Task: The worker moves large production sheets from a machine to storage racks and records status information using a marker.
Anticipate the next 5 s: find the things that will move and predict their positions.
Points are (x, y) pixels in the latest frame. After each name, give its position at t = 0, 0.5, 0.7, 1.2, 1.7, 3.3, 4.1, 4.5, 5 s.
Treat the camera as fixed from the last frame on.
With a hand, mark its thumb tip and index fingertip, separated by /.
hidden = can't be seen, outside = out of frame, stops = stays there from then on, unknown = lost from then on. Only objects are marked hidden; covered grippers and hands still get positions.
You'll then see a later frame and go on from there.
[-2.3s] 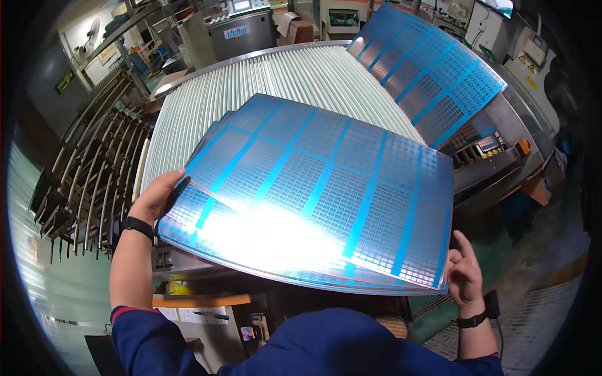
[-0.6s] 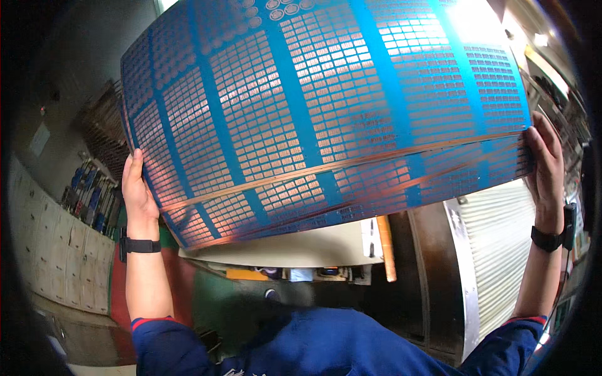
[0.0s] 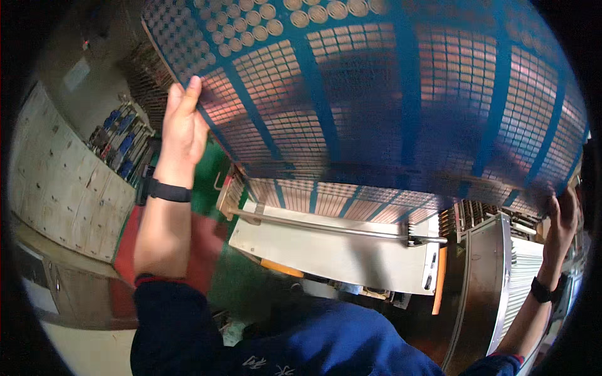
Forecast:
stack of blue circuit board sheets: (367, 94) (344, 112) (355, 123) (341, 127) (346, 124) (335, 139) (348, 138) (345, 140) (326, 145)
left hand: (195, 80)/(201, 76) (189, 122)/(188, 108) (190, 131)/(186, 123) (184, 140)/(186, 132) (205, 145)/(199, 135) (190, 150)/(184, 141) (196, 161)/(195, 154) (197, 161)/(193, 153) (205, 171)/(189, 156)
right hand: (556, 201)/(562, 185) (500, 200)/(503, 191) (484, 193)/(492, 183) (457, 194)/(466, 188) (462, 201)/(471, 192) (452, 205)/(457, 201) (474, 212)/(476, 201) (451, 214)/(456, 210) (476, 219)/(478, 209)

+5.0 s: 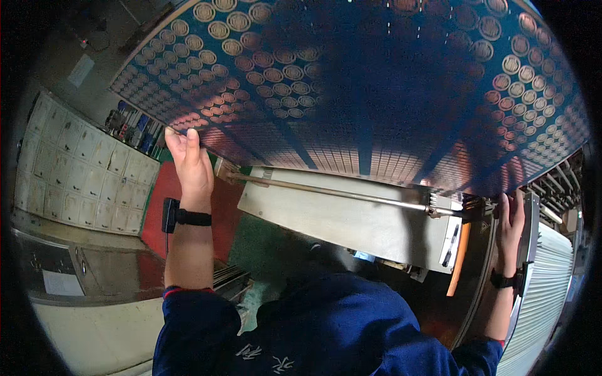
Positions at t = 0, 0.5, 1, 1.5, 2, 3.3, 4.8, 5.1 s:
stack of blue circuit board sheets: (343, 94) (366, 105) (368, 101) (372, 123) (354, 164) stops
left hand: (194, 126)/(179, 112) (187, 132)/(181, 122) (184, 133)/(174, 122) (188, 135)/(173, 125) unknown
right hand: (505, 200)/(508, 189) (482, 191)/(488, 190) (483, 196)/(490, 197) (479, 215)/(484, 212) (388, 275)/(392, 268) (418, 211)/(428, 215) (437, 229)/(439, 207) (438, 226)/(433, 207)

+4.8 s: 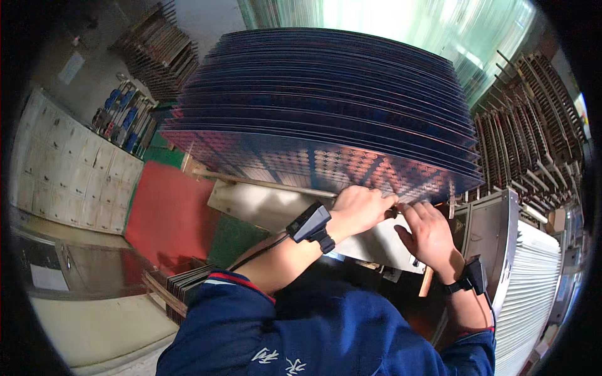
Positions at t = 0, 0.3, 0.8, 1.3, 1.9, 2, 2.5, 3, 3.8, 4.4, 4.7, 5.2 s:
stack of blue circuit board sheets: (320, 162) (320, 162) (320, 162) (320, 162) (319, 182) (321, 189) (261, 196) (216, 151) hidden hidden hidden hidden
slotted metal sheet rack: (320, 155) (320, 155) (320, 155) (330, 136) (324, 116) (328, 117) (269, 105) (246, 76) (326, 71) (353, 42) (364, 38) (366, 17)
left hand: (385, 213)/(388, 201) (383, 206)/(383, 201) (378, 208)/(381, 201) (155, 162)/(160, 154) (205, 105)/(213, 108) (207, 103)/(213, 108) (175, 75)/(181, 80) (180, 37)/(183, 43) outside outside/(317, 0) (313, 2)/(317, 7) outside
right hand: (402, 228)/(405, 205) (403, 224)/(398, 205) (394, 220)/(398, 215) (400, 221)/(410, 217) (413, 229)/(421, 225) (412, 229)/(420, 226) (359, 244)/(369, 236) (340, 269)/(329, 266) (327, 117)/(330, 111) (396, 59)/(398, 62) (433, 53)/(429, 55) (434, 21)/(426, 26)

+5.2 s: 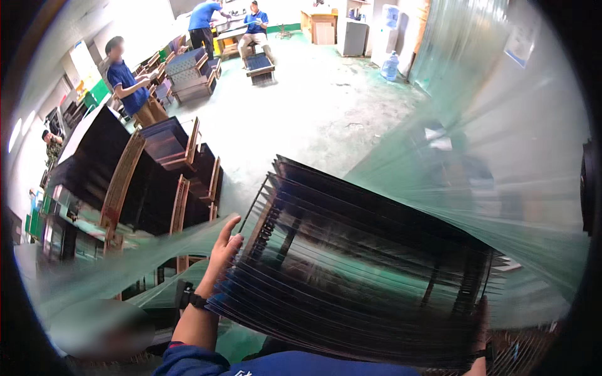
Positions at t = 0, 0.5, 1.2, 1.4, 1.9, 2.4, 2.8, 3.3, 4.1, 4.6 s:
slotted metal sheet rack: (353, 268) (323, 150) (266, 75) (254, 68) (212, 66) (191, 69) (187, 84) (188, 106) stops
left hand: (240, 234)/(237, 215) (246, 130)/(243, 126) (219, 75)/(216, 78) (211, 73)/(206, 77) (176, 76)/(177, 82) (161, 71)/(161, 75) (156, 89)/(158, 90) (159, 111)/(160, 113) (155, 106)/(156, 110) (179, 97)/(180, 102)
right hand: (489, 293)/(471, 292) (449, 152)/(440, 158) (347, 51)/(344, 56) (320, 43)/(318, 47) (257, 36)/(255, 39) (233, 46)/(232, 48) (218, 64)/(216, 67) (214, 90)/(212, 92) (198, 82)/(201, 83) (178, 75)/(179, 77)

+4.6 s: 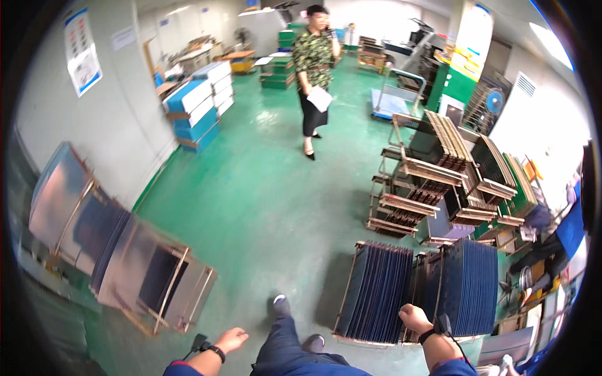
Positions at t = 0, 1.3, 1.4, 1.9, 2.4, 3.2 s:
clear plastic strip curtain: (38, 263) (38, 263) (38, 263) (38, 263) (38, 263) (55, 198)
left hand: (249, 335)/(245, 332) (93, 375)/(88, 368) outside/(97, 371) (79, 345)/(80, 342) (63, 305)/(64, 304) (56, 274)/(57, 276)

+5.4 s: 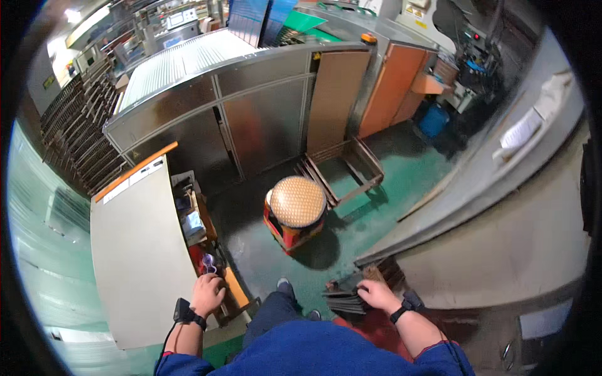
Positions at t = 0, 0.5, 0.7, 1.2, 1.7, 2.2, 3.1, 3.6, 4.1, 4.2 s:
small bunch of blue circuit board sheets: (261, 21) (261, 21) (261, 21) (261, 21) (266, 23) (243, 25) (365, 4) (382, 29) (375, 28) (375, 28)
left hand: (222, 291)/(219, 282) (219, 220)/(218, 213) (217, 214)/(215, 207) (194, 132)/(192, 122) (220, 69)/(214, 63) (216, 71)/(211, 68) (208, 74)/(205, 72) (204, 77)/(200, 74) stops
right hand: (358, 301)/(358, 294) (347, 241)/(349, 238) (349, 225)/(352, 225) (311, 116)/(315, 110) (291, 6)/(297, 7) (255, 8)/(258, 7) (395, 10)/(394, 10) (396, 37)/(400, 40) (385, 39)/(379, 39) (378, 39)/(375, 39)

